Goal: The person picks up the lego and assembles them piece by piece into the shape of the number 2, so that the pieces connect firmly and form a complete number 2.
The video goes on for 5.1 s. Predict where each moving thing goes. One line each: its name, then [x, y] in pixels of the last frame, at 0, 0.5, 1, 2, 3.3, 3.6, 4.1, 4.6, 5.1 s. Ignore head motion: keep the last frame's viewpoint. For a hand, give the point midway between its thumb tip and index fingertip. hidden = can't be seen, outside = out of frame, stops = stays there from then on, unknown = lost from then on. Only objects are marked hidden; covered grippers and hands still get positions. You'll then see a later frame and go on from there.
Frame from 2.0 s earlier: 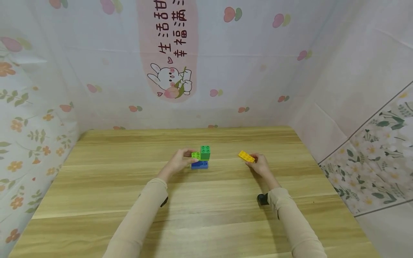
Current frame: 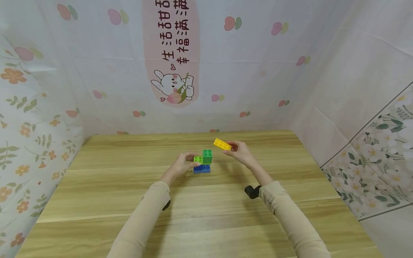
yellow flat lego brick: [222, 145] [212, 142] [204, 146] [203, 151] stops
right hand: [227, 147] [216, 144] [207, 147] [207, 152] [206, 155] stops

